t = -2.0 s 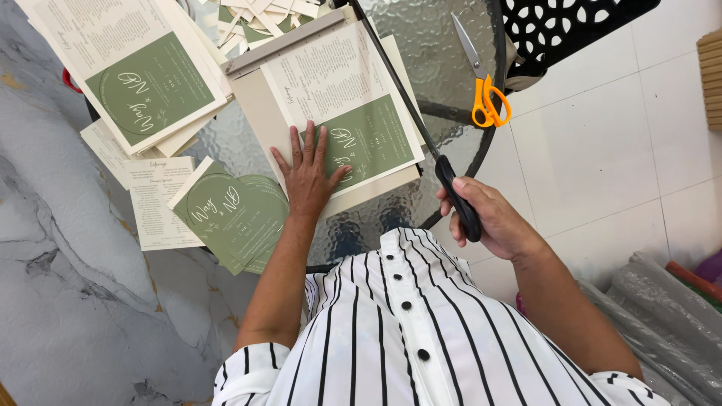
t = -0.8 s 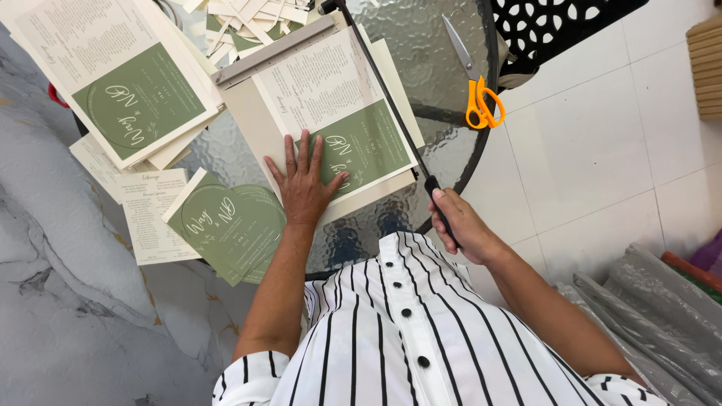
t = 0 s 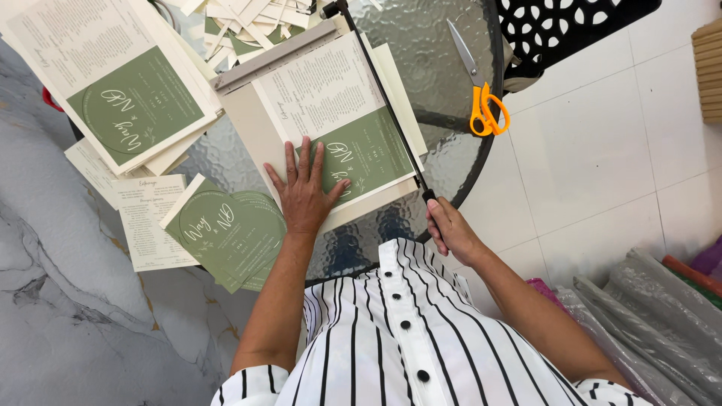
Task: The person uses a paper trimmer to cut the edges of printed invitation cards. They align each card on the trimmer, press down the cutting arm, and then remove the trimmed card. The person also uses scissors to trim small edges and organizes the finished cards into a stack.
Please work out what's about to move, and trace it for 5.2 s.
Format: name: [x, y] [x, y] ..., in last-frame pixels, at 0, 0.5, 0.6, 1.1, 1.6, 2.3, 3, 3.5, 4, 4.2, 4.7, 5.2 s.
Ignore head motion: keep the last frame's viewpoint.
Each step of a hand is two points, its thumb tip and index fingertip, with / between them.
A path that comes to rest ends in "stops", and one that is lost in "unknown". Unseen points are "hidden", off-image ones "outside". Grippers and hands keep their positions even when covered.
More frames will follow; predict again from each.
green invitation card: [359, 158] [358, 156] [359, 155] [358, 155] [358, 157] [347, 159] [345, 136] [380, 175] [339, 198] [340, 200] [342, 187] [333, 150]
white printed text card: [319, 86] [319, 84] [318, 83] [318, 84] [319, 86] [275, 133] [268, 159] [312, 132] [348, 121] [348, 127] [366, 117] [393, 109]
left hand: [349, 179]/[323, 143] [348, 178]/[322, 143] [349, 178]/[323, 142] [348, 178]/[322, 143] [349, 177]/[322, 143] [317, 190]/[309, 171] [341, 173]/[327, 144] [379, 166]/[374, 144] [397, 164]/[380, 165] [366, 169]/[358, 171] [358, 216]/[341, 190] [350, 169]/[334, 139]
right hand: [431, 199]/[426, 216] [429, 198]/[424, 215] [429, 198]/[424, 215] [428, 198]/[424, 216] [425, 194]/[423, 211] [448, 192]/[432, 216] stops

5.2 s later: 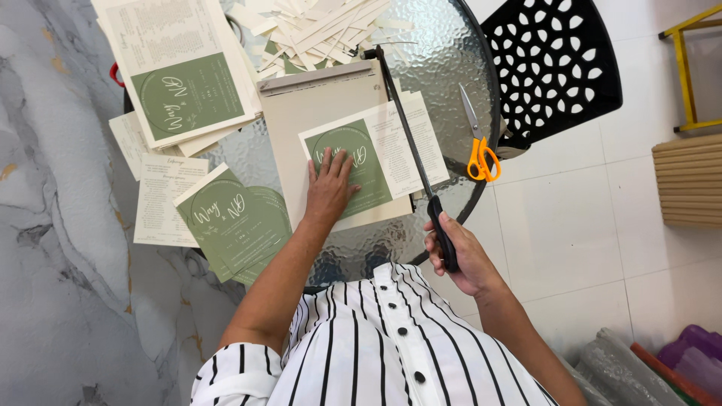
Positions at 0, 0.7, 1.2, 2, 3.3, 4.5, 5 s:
green invitation card: [347, 169] [365, 148] [367, 143] stops
white printed text card: [406, 144] [426, 134] [426, 129] stops
left hand: [358, 189]/[351, 159] [376, 181]/[372, 140] [377, 175]/[373, 134] [376, 174]/[373, 133] [374, 175]/[371, 134] [379, 177]/[372, 132] [380, 177]/[372, 132]

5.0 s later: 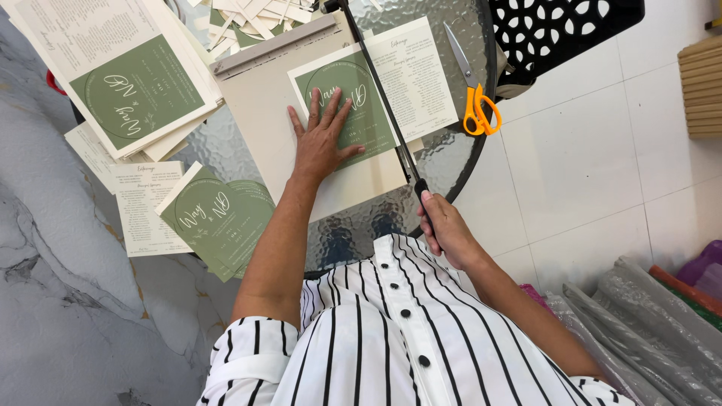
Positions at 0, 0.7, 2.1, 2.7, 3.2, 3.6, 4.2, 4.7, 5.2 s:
black paper trimmer cutting arm: [397, 131] [391, 128] [385, 123] [399, 129] stops
green invitation card: [345, 109] [344, 110] [324, 141] [343, 135] [345, 126] [347, 118] [346, 114] stops
left hand: [367, 150]/[351, 99] [366, 150]/[351, 100] [315, 152]/[316, 136] [340, 148]/[343, 128] [356, 147]/[343, 111] [358, 138]/[344, 102] [356, 134]/[344, 98] unknown

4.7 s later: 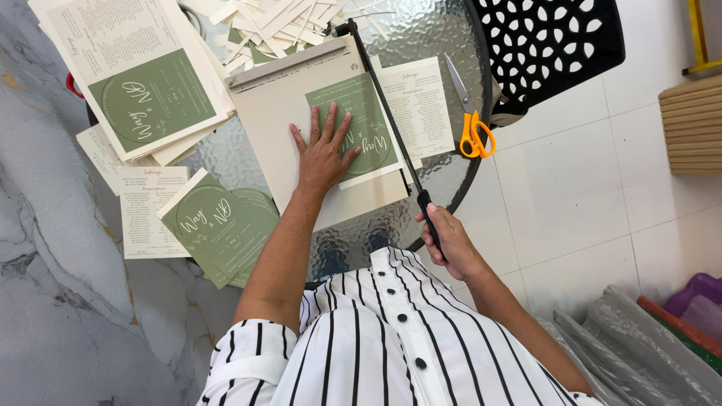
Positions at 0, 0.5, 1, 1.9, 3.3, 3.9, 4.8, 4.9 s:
green invitation card: [352, 128] [353, 128] [354, 127] [353, 127] [343, 149] [309, 178] [220, 234] [229, 232]
white printed text card: [417, 108] [417, 108] [417, 108] [417, 108] [417, 108] [425, 106] [430, 73] [425, 71]
right hand: [432, 204]/[416, 218] [429, 204]/[416, 219] [427, 204]/[415, 220] [426, 201]/[418, 226] [442, 144]/[451, 143] [429, 123]/[458, 103] [474, 94]/[472, 77] [470, 93]/[471, 75]

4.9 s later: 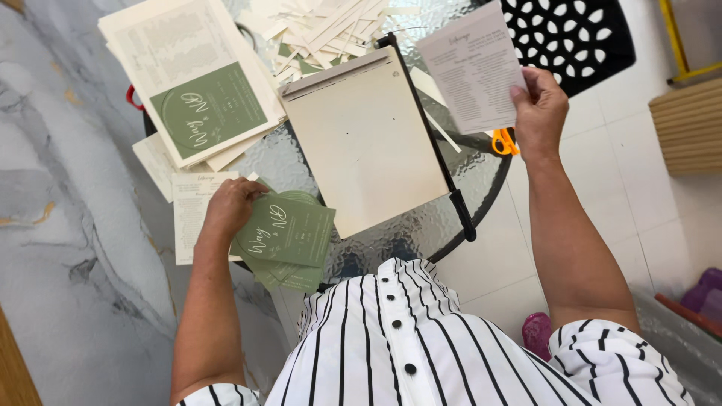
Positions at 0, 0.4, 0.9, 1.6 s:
white printed text card: [474, 69] [419, 113] [372, 169] [366, 142]
left hand: [254, 191]/[267, 192] [267, 162]/[264, 141] [347, 164]/[346, 120] [353, 175]/[350, 144]
right hand: [515, 87]/[515, 71] [455, 123]/[466, 102] [386, 150]/[382, 142] [451, 221]/[456, 220]

